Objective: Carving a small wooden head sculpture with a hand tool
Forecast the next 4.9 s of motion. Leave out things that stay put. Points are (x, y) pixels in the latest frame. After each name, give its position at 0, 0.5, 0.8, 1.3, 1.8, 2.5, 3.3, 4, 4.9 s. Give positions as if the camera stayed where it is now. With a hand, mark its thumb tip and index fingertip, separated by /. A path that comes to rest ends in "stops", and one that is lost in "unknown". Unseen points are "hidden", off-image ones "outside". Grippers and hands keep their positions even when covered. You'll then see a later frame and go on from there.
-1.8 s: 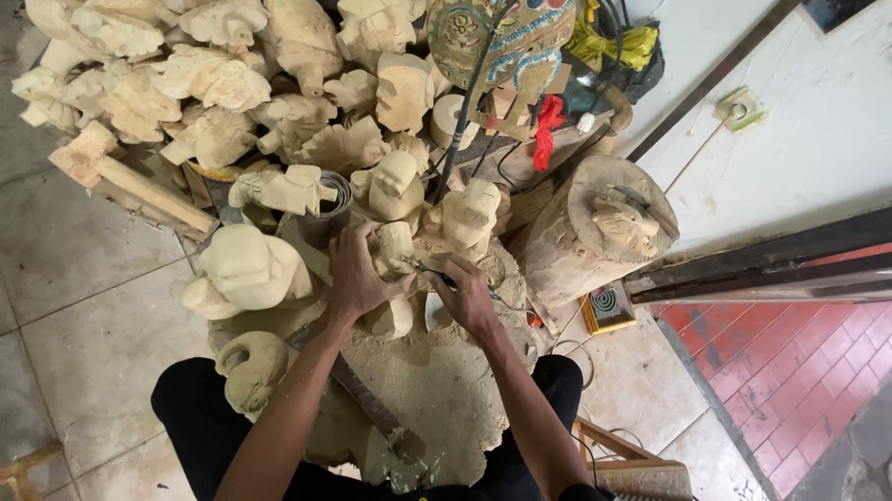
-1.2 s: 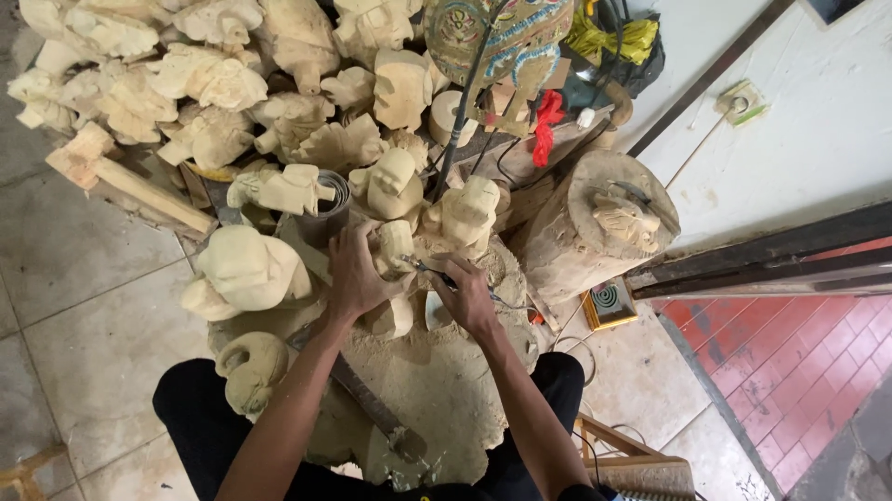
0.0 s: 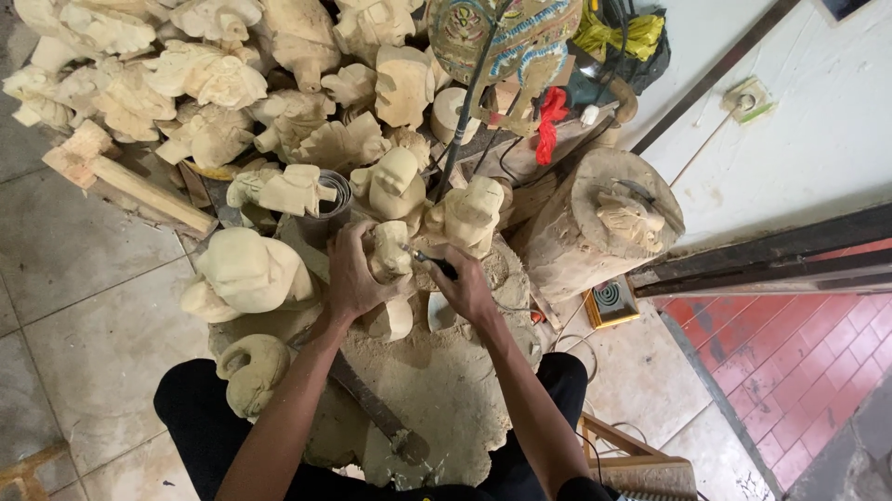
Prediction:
small wooden head sculpture: (390, 249) (384, 244) (384, 245) (392, 245) (394, 243) (378, 245) (370, 242) stops
left hand: (410, 281)/(373, 224) (404, 274)/(365, 221) (403, 273)/(367, 221) (409, 276)/(375, 222) (410, 273)/(377, 220) (401, 271)/(360, 226) (397, 260)/(355, 213) stops

